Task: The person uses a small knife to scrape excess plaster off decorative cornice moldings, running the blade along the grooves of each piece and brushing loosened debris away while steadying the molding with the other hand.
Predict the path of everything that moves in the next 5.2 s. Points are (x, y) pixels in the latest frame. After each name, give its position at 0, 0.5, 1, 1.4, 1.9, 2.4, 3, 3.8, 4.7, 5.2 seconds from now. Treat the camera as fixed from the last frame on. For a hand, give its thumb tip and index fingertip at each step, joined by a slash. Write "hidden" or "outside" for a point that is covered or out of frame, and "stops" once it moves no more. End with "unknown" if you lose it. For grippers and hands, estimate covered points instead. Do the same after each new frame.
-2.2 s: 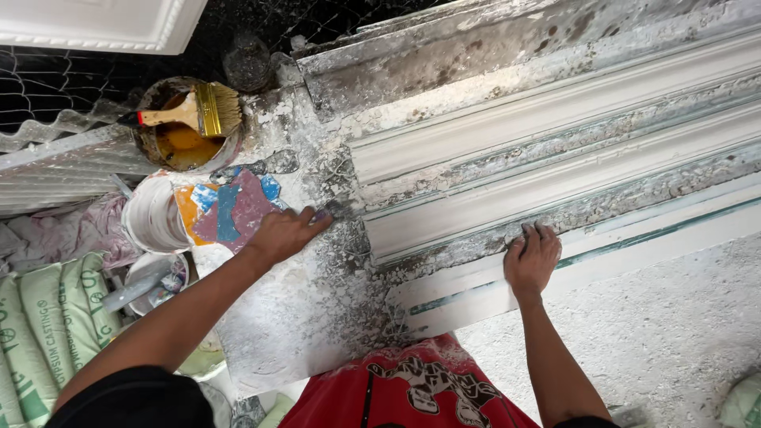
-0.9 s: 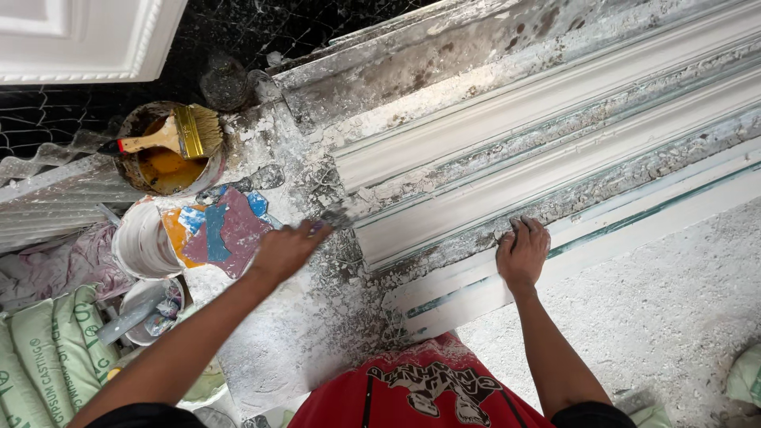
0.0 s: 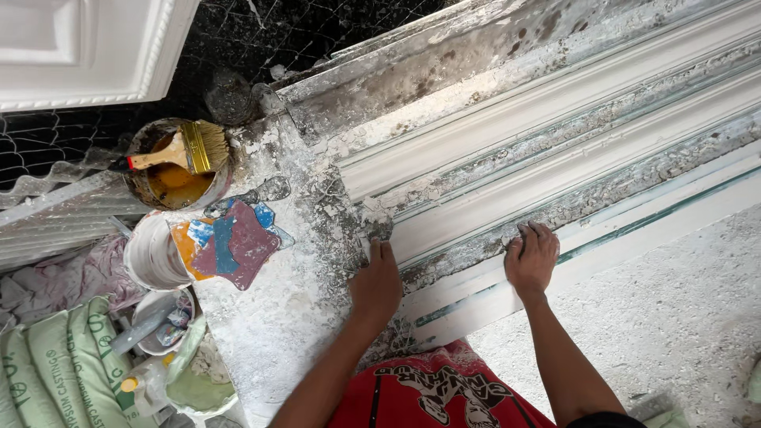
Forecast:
small metal putty knife: (377, 235) (379, 226) (372, 225) (369, 224) (372, 225) (387, 215) (410, 213) (406, 212) (216, 331) (264, 325)
left hand: (386, 273)/(379, 243) (395, 260)/(383, 239) (390, 255)/(378, 231) (388, 256)/(380, 239) (385, 248)/(379, 233) (401, 241)/(394, 223) (423, 232)/(414, 215) (414, 223)/(395, 214) (229, 333)/(227, 320) (270, 327)/(278, 317)
right hand: (518, 240)/(522, 227) (510, 235)/(515, 219) (553, 183)/(556, 162) (548, 180)/(551, 159) (549, 183)/(551, 162) (549, 183)/(551, 163) (549, 184)/(552, 163) (548, 183)/(552, 161) (473, 229)/(465, 213) (462, 246)/(453, 236)

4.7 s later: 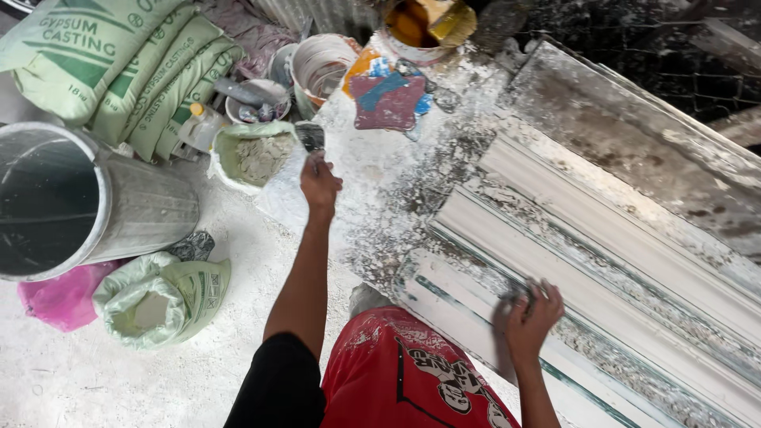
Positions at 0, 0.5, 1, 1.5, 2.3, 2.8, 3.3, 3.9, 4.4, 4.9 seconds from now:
small metal putty knife: (313, 145) (335, 179) (311, 134) (441, 174) (489, 197) (529, 217) (541, 218) (554, 220) (548, 222) (543, 220)
left hand: (318, 155)/(323, 149) (338, 184)/(346, 186) (333, 167)/(311, 138) (414, 191)/(426, 171) (470, 203)/(480, 204) (503, 213)/(503, 217) (517, 211)/(521, 213) (530, 206)/(536, 210) (534, 209)/(531, 214) (525, 215)/(534, 215)
right hand: (522, 299)/(530, 283) (502, 297)/(504, 285) (493, 296)/(494, 285) (503, 308)/(495, 316) (567, 357)/(589, 359) (564, 358)/(580, 356) (581, 354)/(604, 354) (580, 355)/(603, 354) (576, 354)/(603, 354) (619, 313)/(637, 312)

